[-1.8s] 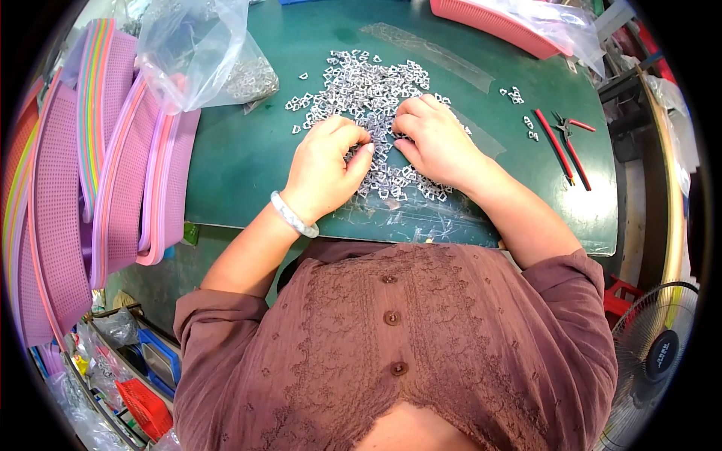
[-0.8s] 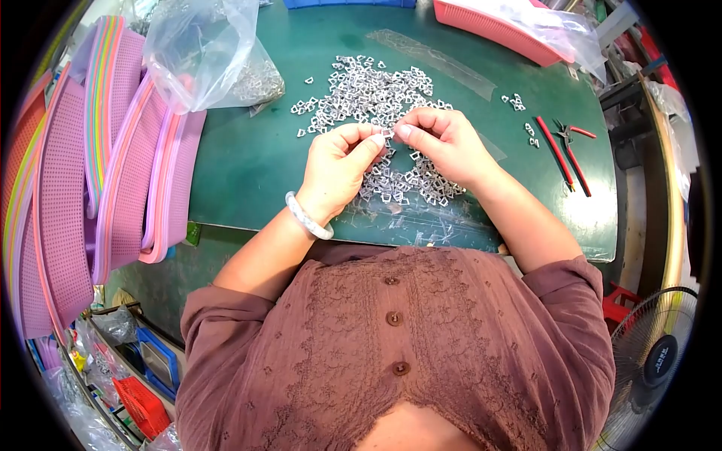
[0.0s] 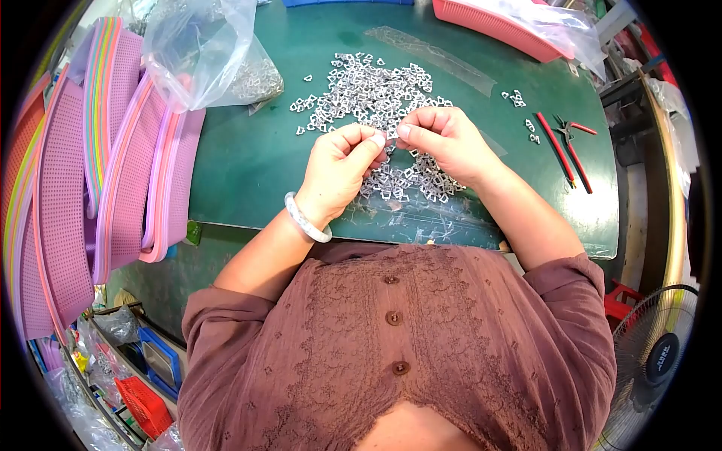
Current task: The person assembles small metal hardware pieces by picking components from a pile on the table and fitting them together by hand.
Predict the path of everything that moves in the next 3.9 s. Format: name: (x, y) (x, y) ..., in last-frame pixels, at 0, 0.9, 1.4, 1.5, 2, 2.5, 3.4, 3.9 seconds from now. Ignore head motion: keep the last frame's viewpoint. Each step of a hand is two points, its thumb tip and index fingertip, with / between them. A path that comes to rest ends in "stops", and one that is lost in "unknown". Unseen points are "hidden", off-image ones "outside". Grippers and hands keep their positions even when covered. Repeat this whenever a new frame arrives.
small silver D-ring buckle: (391, 134) (390, 134) (373, 145) hidden hidden hidden hidden hidden
small silver D-ring buckle: hidden hidden hidden hidden hidden hidden (392, 135) (417, 98)
left hand: (380, 138)/(388, 141) (384, 140)/(388, 143) (366, 136)/(371, 135) (367, 138)/(374, 133) (387, 142)/(396, 156) (375, 136)/(382, 145) (390, 137)/(396, 145) (411, 100)/(414, 104)
right hand: (403, 131)/(398, 139) (401, 134)/(395, 132) (421, 146)/(419, 147) (421, 146)/(420, 148) (402, 147)/(403, 143) (413, 140)/(411, 137) (405, 137)/(405, 131) (424, 106)/(428, 102)

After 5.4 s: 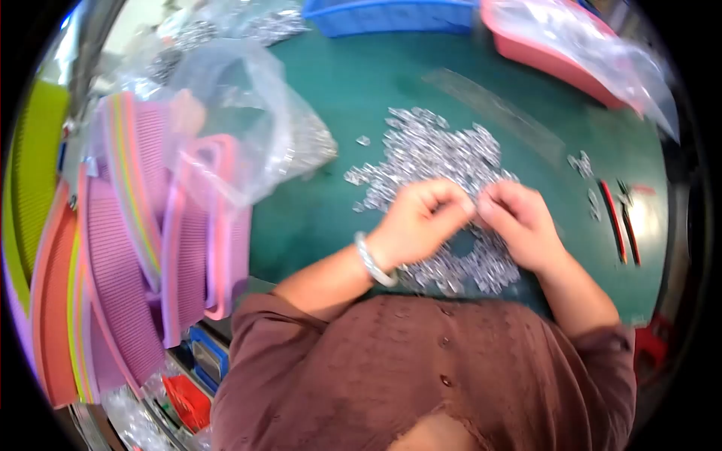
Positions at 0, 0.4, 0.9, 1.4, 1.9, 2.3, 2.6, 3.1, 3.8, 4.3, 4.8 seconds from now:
small silver D-ring buckle: (475, 205) (462, 237) (452, 270) (443, 284) (441, 288) (430, 286) (425, 284) hidden hidden hidden hidden
left hand: (470, 209)/(470, 211) (451, 237)/(456, 242) (441, 267)/(446, 272) (436, 289)/(440, 291) (433, 292)/(431, 297) (413, 283)/(423, 286) (416, 280)/(419, 285) (405, 273)/(415, 269) (426, 281)/(430, 282) (435, 281)/(435, 284) (430, 275)/(439, 283)
right hand: (483, 207)/(481, 212) (476, 233)/(467, 237) (464, 269)/(460, 271) (455, 288)/(453, 279) (449, 286)/(447, 278) (444, 287)/(440, 276) (452, 284)/(449, 270) (457, 271)/(459, 266) (447, 279)/(446, 275) stops

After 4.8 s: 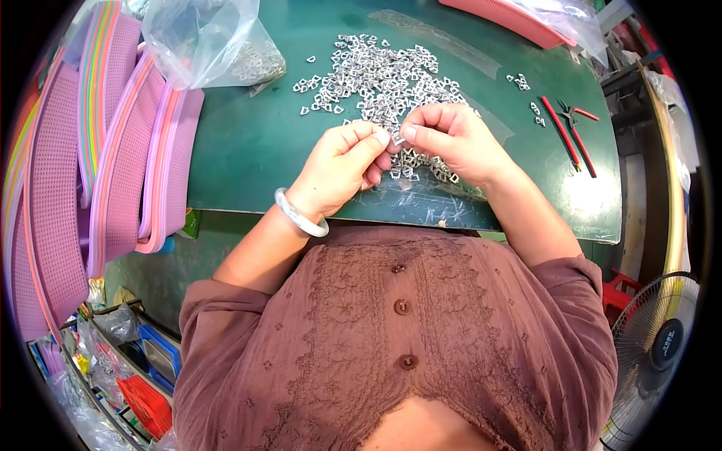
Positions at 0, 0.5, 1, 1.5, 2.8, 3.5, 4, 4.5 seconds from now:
small silver D-ring buckle: (397, 139) (397, 136) (399, 139) (383, 133) hidden hidden hidden hidden
small silver D-ring buckle: hidden hidden hidden hidden (400, 131) (404, 131) (403, 130) (372, 144)
left hand: (385, 135)/(395, 148) (386, 133)/(396, 145) (387, 136)/(391, 140) (373, 129)/(379, 134) (398, 137)/(399, 141) (401, 138)/(402, 137) (388, 132)/(398, 130) (375, 120)/(380, 127)
right hand: (406, 132)/(403, 139) (408, 131)/(404, 135) (410, 135)/(401, 132) (420, 139)/(415, 133) (411, 127)/(408, 131) (414, 126)/(412, 133) (416, 127)/(410, 127) (420, 136)/(415, 131)

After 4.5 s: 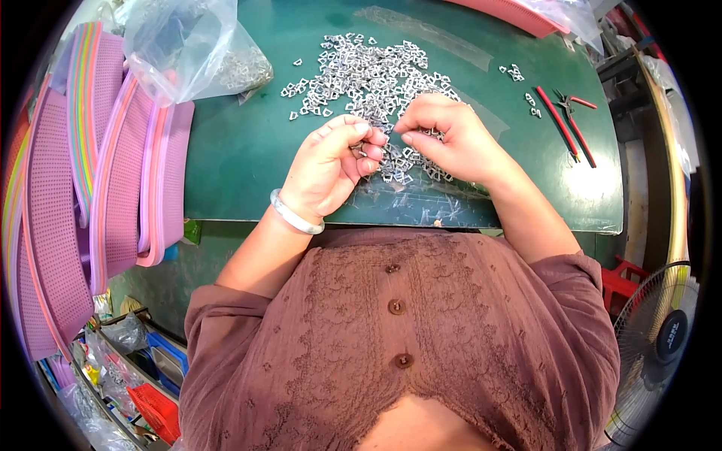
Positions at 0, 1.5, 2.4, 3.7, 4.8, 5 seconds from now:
left hand: (361, 124)/(367, 130) (365, 142)/(380, 140) (375, 147)/(384, 147) (383, 149)/(386, 145) (382, 147)/(391, 159) (384, 149)/(391, 160)

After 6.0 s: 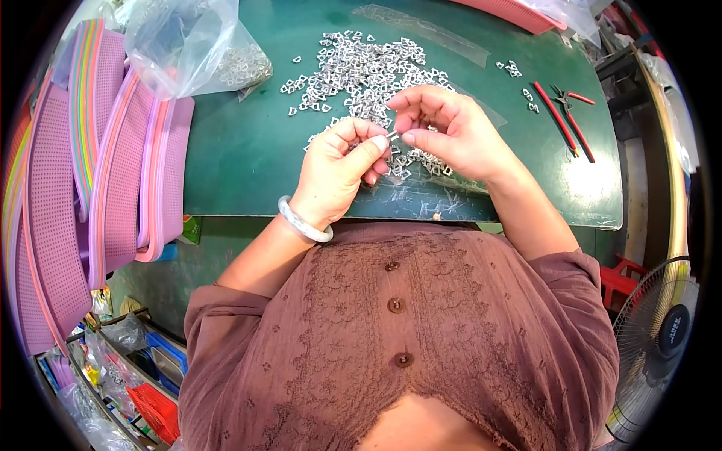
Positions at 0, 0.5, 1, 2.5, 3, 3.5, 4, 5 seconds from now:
small silver D-ring buckle: (393, 136) (365, 154) hidden hidden hidden hidden hidden hidden
small silver D-ring buckle: hidden hidden (393, 144) (393, 146) (362, 150) hidden hidden hidden
small silver D-ring buckle: hidden hidden hidden hidden hidden (395, 153) (389, 132) (391, 129)
left hand: (381, 139)/(385, 138) (359, 140)/(368, 134) (379, 139)/(387, 146) (381, 139)/(385, 142) (353, 140)/(366, 133) (385, 154)/(388, 153) (378, 136)/(384, 136) (374, 137)/(389, 134)
right hand: (408, 138)/(395, 112) (421, 148)/(421, 143) (409, 142)/(406, 137) (407, 137)/(403, 126) (412, 161)/(412, 153) (409, 152)/(410, 145) (406, 132)/(397, 128) (404, 133)/(402, 128)

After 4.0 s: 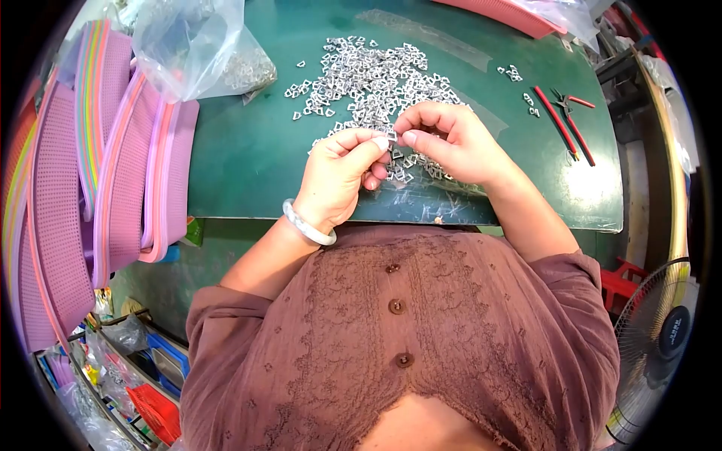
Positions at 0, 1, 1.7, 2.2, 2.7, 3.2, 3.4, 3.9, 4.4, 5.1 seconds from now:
small silver D-ring buckle: (391, 136) (394, 134) (361, 153) hidden hidden hidden hidden hidden hidden hidden
left hand: (381, 141)/(387, 141) (377, 141)/(391, 138) (354, 133)/(362, 140) (367, 141)/(375, 142) (372, 146)/(379, 145) (388, 153)/(391, 152) (386, 146)/(390, 147) (386, 141)/(392, 136) (382, 137)/(390, 137) (370, 145)/(379, 141)
right hand: (408, 136)/(399, 133) (406, 137)/(404, 132) (408, 147)/(402, 140) (409, 149)/(406, 146) (409, 156)/(407, 152) (401, 148)/(405, 146) (405, 129)/(400, 136) (406, 134)/(404, 145) (405, 138)/(400, 136) (415, 160)/(418, 156)

